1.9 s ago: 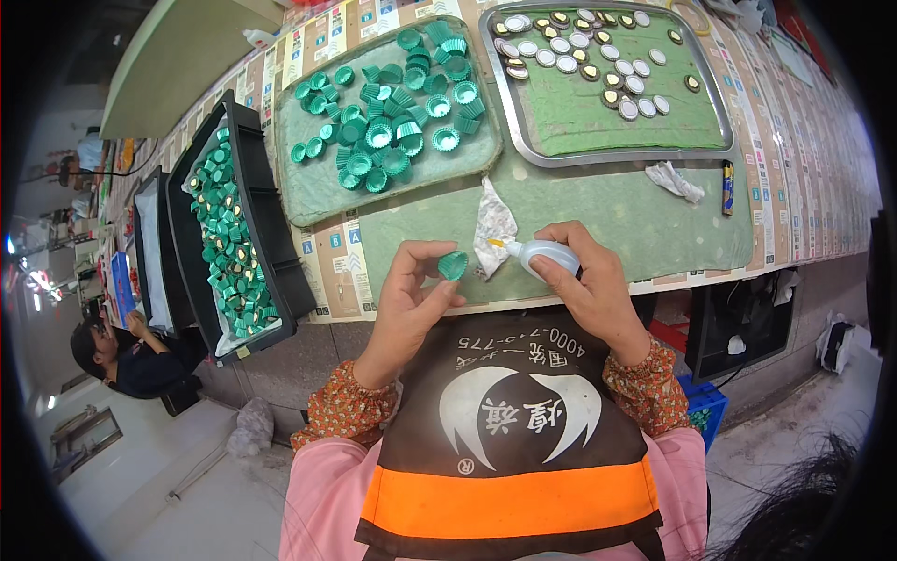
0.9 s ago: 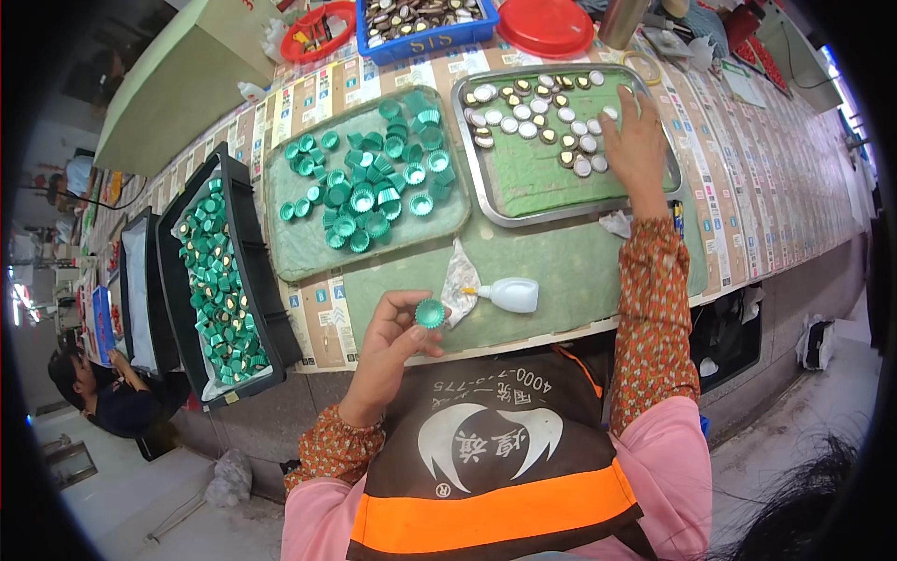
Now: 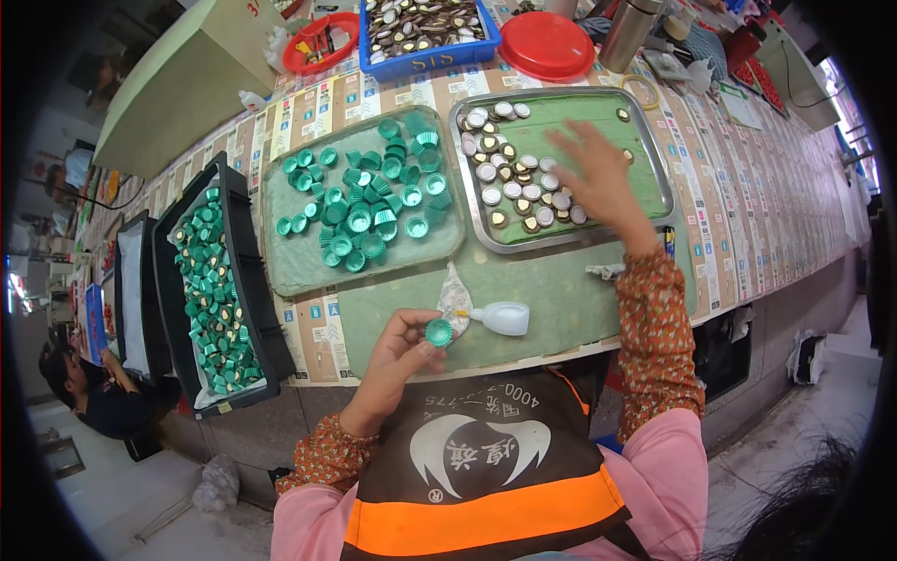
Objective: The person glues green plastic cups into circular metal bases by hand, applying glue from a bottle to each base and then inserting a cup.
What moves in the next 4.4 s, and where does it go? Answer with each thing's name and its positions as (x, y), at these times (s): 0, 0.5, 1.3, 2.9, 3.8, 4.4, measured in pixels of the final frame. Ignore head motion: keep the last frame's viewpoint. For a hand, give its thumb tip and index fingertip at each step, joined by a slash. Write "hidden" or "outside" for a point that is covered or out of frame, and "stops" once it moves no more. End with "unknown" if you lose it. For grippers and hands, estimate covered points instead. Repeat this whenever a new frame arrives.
green fluted cup: (440, 332) (434, 338) (442, 337) (447, 343) (453, 350) (449, 351)
brown disc with gold heart: (622, 115) (619, 119) (545, 289) (457, 345) (458, 352) (454, 356)
left hand: (431, 342)/(435, 316) (426, 347)/(429, 322) (432, 342)/(444, 324) (436, 349)/(452, 323) (447, 356)/(461, 330) (450, 355)/(449, 341)
right hand: (557, 167)/(554, 135) (619, 119)/(621, 114) (564, 294)/(544, 278) (468, 362)/(468, 332) (470, 369)/(465, 342) (467, 372)/(469, 350)

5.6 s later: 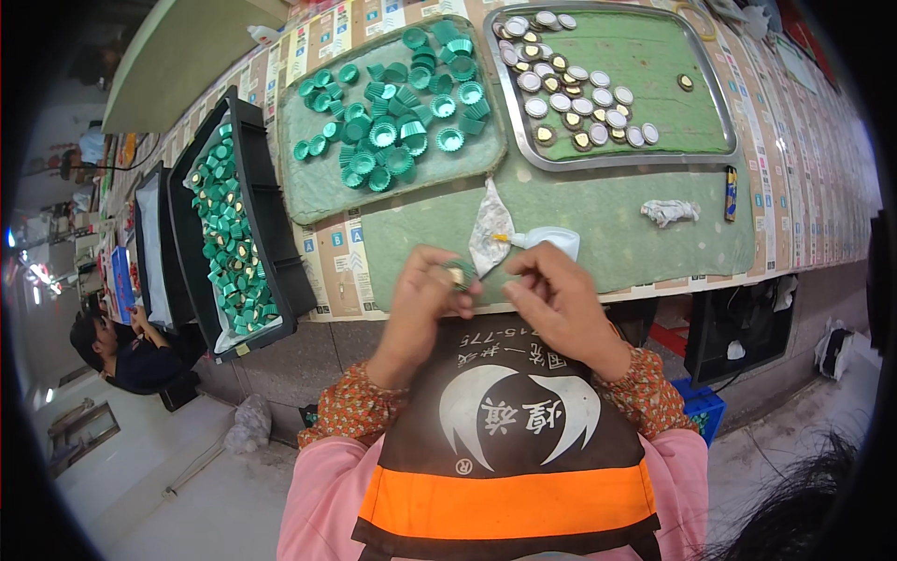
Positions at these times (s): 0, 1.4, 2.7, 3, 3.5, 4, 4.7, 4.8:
white glue bottle with yellow nozzle: (549, 241) (537, 243) (535, 323) (531, 323) (543, 307) (553, 256) (544, 244) (545, 241)
green fluted cup: hidden (498, 263) (481, 271) (482, 274) (478, 277) (458, 270) stops
left hand: (442, 268)/(445, 257) (496, 271)/(498, 243) (464, 272)/(489, 243) (465, 274)/(492, 248) (456, 271)/(485, 272) (454, 281)/(456, 253) stops
right hand: (513, 290)/(521, 275) (510, 261)/(520, 230) (516, 329)/(529, 302) (515, 326)/(524, 300) (526, 311)/(540, 285) (550, 253)/(552, 243) (543, 253)/(552, 218) (551, 246)/(559, 213)

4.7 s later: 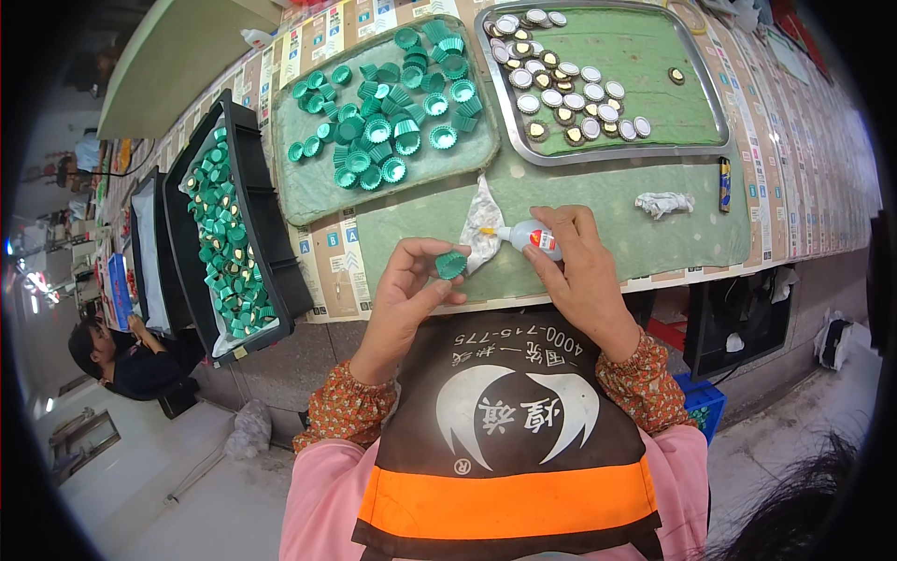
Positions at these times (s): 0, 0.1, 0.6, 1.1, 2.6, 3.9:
green fluted cup: (451, 265) (452, 264) (448, 260) (456, 263) (466, 264) (481, 279)
brown disc with gold heart and white back: (642, 126) (642, 126) (657, 123) (613, 181) (600, 223) (487, 282)
left hand: (451, 282)/(444, 247) (451, 282)/(445, 247) (438, 270)/(443, 235) (444, 267)/(458, 242) (453, 268)/(471, 245) (470, 282)/(490, 256)
right hand: (535, 249)/(543, 213) (543, 241)/(550, 208) (658, 128)/(658, 114) (629, 192)/(626, 178) (609, 237)/(611, 208) (504, 306)/(496, 263)

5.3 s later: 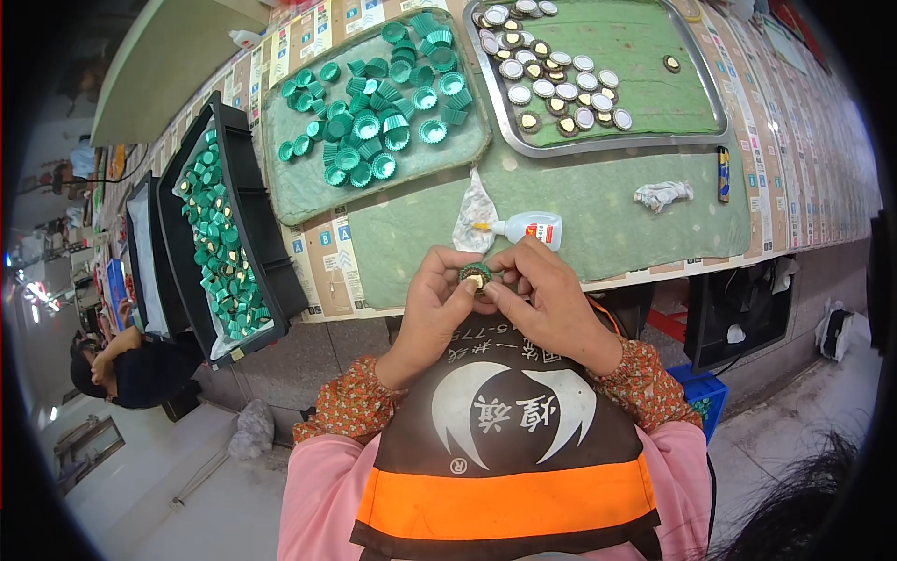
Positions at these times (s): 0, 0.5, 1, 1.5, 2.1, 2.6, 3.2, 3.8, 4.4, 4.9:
white glue bottle with yellow nozzle: (531, 230) (531, 230) (531, 230) (531, 230) (519, 232) (529, 230) (528, 236) (536, 254) (525, 312) (515, 311)
green fluted cup: (383, 165) (383, 165) (383, 165) (383, 165) (383, 165) (384, 167) (491, 261) (455, 253) (458, 264) (465, 267)
left hand: (476, 276)/(474, 257) (480, 294)/(478, 274) (476, 295)/(478, 279) (466, 285)/(467, 271) (326, 199)/(325, 184) (378, 165)/(376, 152) (485, 273)/(491, 239) (443, 261)/(464, 230) (434, 256)/(469, 235) (442, 261)/(477, 241)
right hand: (495, 292)/(500, 270) (487, 297)/(499, 289) (484, 298)/(498, 290) (485, 294)/(495, 288) (535, 250)/(521, 208) (527, 244)/(524, 208) (502, 256)/(508, 232) (523, 272)/(532, 227) (504, 323)/(513, 287) (499, 316)/(505, 292)

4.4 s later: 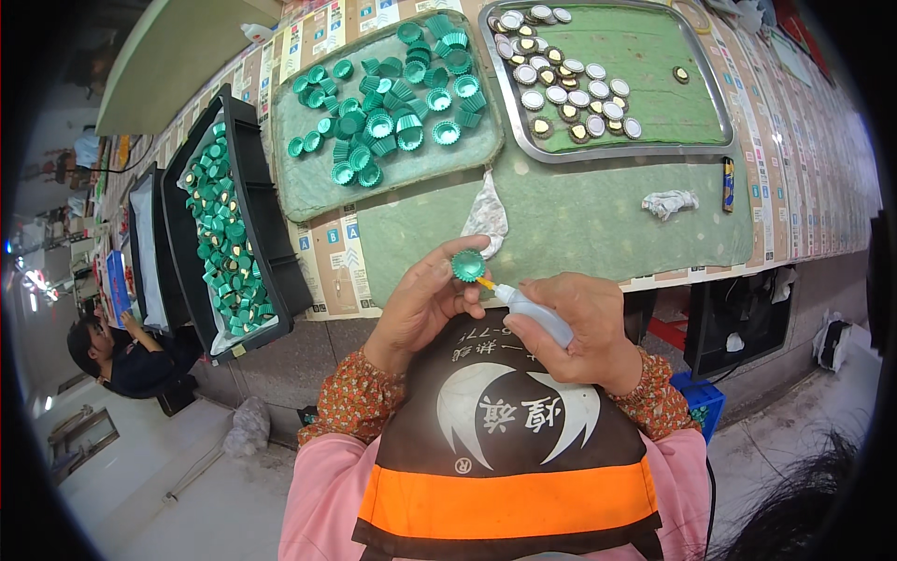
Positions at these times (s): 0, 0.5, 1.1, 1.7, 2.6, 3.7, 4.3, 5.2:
white glue bottle with yellow nozzle: (535, 314) (525, 313) (539, 306) (547, 260) (541, 236) stops
green fluted cup: (468, 265) (475, 268) (474, 271) (454, 273) (445, 263) (468, 255) (463, 259) (475, 273)
brown disc with gold heart: (680, 74) (680, 74) (680, 74) (680, 74) (680, 74) (610, 209) (600, 214) (488, 276)
left hand: (445, 257)/(479, 237) (453, 262)/(486, 243) (449, 263)/(484, 263) (443, 276)/(451, 258) (448, 285)/(434, 248) (456, 263)/(466, 234) (448, 259)/(467, 237) (453, 263)/(486, 252)
right hand: (514, 325)/(525, 289) (509, 318)/(516, 293) (518, 311)/(531, 285) (542, 262)/(544, 243) (587, 191)/(598, 161) (614, 215)/(619, 207) (607, 230)/(614, 203) (503, 298)/(498, 257)

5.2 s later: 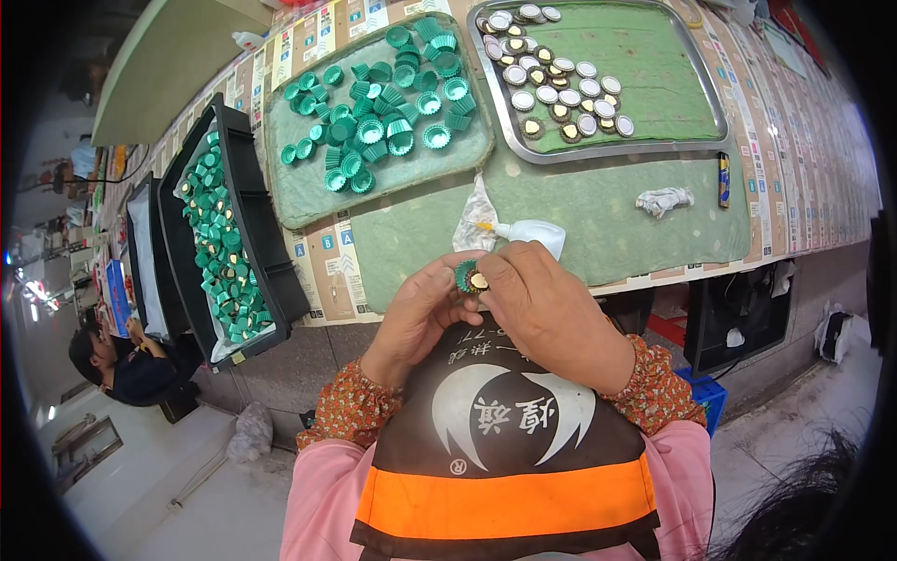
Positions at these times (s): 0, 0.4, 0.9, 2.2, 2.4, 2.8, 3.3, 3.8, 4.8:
white glue bottle with yellow nozzle: (534, 236) (534, 236) (534, 236) (534, 236) (528, 239) (526, 238) (539, 229) (525, 245) (521, 330)
green fluted cup: (468, 276) (469, 281) (471, 286) (445, 272) (261, 254) hidden hidden hidden hidden
green fluted cup: (362, 182) (362, 182) (362, 182) (362, 182) (362, 182) (362, 182) (419, 203) (491, 274) (454, 278)
brown disc with gold heart: (478, 280) (475, 282) (475, 286) (440, 275) (258, 257) hidden hidden hidden hidden
left hand: (446, 267)/(479, 255) (448, 268)/(482, 261) (454, 271)/(483, 263) (436, 268)/(440, 256) (259, 260)/(272, 234) (347, 200)/(347, 195) (400, 219)/(397, 204) (489, 294)/(487, 250) (458, 298)/(444, 254)
right hand: (496, 301)/(490, 261) (491, 307)/(488, 269) (492, 311)/(484, 268) (488, 285)/(494, 275) (536, 261)/(538, 244) (540, 255)/(530, 209) (523, 244)/(526, 225) (499, 263)/(506, 245) (500, 340)/(509, 308)

